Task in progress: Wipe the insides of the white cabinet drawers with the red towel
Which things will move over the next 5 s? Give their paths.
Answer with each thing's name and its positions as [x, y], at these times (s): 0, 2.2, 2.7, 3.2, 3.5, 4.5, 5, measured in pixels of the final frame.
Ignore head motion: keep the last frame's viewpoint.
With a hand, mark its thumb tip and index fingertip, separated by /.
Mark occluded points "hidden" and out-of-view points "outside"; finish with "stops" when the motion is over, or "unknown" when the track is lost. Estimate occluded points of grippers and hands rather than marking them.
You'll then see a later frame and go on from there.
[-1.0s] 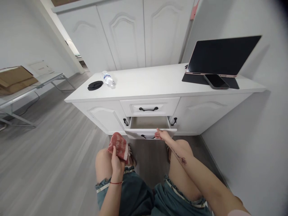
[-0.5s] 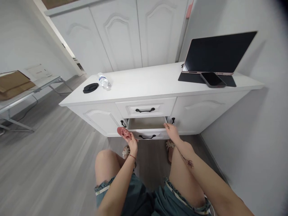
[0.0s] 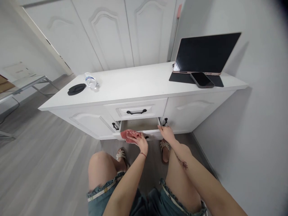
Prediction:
red towel with white lettering: [130, 136] hidden [121, 141] [136, 143] [143, 141] [136, 136] [113, 134]
right hand: [158, 126]/[159, 132] [158, 125]/[158, 131] [158, 125]/[158, 131] [158, 126]/[158, 131] [158, 125]/[158, 131] [160, 124]/[158, 127] [153, 128]/[152, 127]

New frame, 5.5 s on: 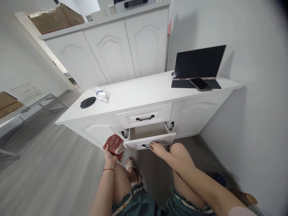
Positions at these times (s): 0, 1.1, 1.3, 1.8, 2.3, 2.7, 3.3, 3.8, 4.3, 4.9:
red towel with white lettering: [115, 146] [121, 144] [122, 144] [123, 142] [119, 142] [120, 143] [116, 142] [115, 143] [109, 144] [101, 146]
white drawer with black handle: [149, 141] [147, 132] [146, 132] [147, 130] [146, 131] [146, 131] [146, 131] [146, 131] hidden hidden
white drawer with black handle: [145, 116] [145, 116] [145, 116] [145, 116] [145, 116] [145, 116] [144, 117] [145, 117] [146, 123] [148, 129]
left hand: [109, 144]/[114, 139] [115, 143]/[116, 139] [116, 143]/[116, 139] [117, 142]/[118, 138] [114, 143]/[114, 139] [115, 143]/[115, 139] [110, 142]/[114, 136] [108, 142]/[114, 137] unknown
right hand: [152, 149]/[149, 147] [148, 136]/[147, 137] [148, 135]/[147, 135] [147, 134]/[145, 131] [152, 141]/[151, 138] [150, 126]/[149, 120] [145, 120]/[145, 120] [144, 122]/[145, 121] [145, 127]/[146, 127] [146, 136]/[148, 137]

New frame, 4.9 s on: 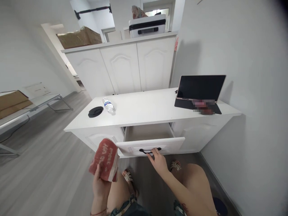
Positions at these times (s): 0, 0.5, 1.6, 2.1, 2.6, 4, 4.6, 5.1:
red towel with white lettering: [106, 160] [108, 148] [142, 150] [139, 145] hidden [162, 142] [162, 148] [148, 149]
white drawer with black handle: [150, 146] [152, 155] [153, 161] stops
left hand: [101, 165]/[101, 156] [105, 143]/[105, 139] [151, 157]/[147, 149] [151, 154]/[147, 145] unknown
right hand: [148, 153]/[150, 153] [149, 165]/[152, 165] [151, 174]/[153, 175] stops

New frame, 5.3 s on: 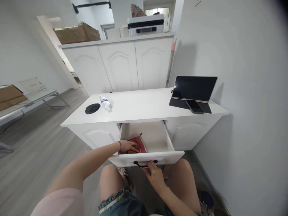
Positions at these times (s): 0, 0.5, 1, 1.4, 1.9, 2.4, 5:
red towel with white lettering: [136, 145] [132, 146] [114, 148] [93, 150] [117, 142] [142, 141] hidden
white drawer with black handle: [146, 158] [145, 158] [145, 152] [145, 145] [144, 143] [144, 141] [143, 140]
left hand: [129, 150]/[139, 152] [126, 144]/[130, 145] unknown
right hand: [143, 168]/[145, 167] [143, 167]/[145, 167] [142, 160]/[145, 160] [142, 153]/[144, 153] [142, 151]/[144, 150] [166, 154]/[163, 150] [162, 137]/[159, 136]

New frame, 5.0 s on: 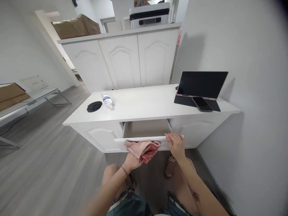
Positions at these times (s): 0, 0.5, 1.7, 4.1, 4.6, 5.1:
red towel with white lettering: hidden [155, 148] hidden hidden hidden [150, 201]
white drawer with black handle: [148, 139] [148, 138] [148, 142] [147, 127] stops
right hand: [167, 137]/[164, 135] [170, 137]/[165, 134] [149, 150]/[147, 148] [154, 151]/[151, 147] [150, 145]/[147, 141] [150, 151]/[148, 150]

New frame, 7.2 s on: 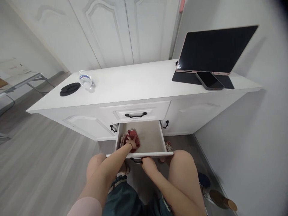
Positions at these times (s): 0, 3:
left hand: [140, 150]/[136, 137] [127, 147]/[133, 142]

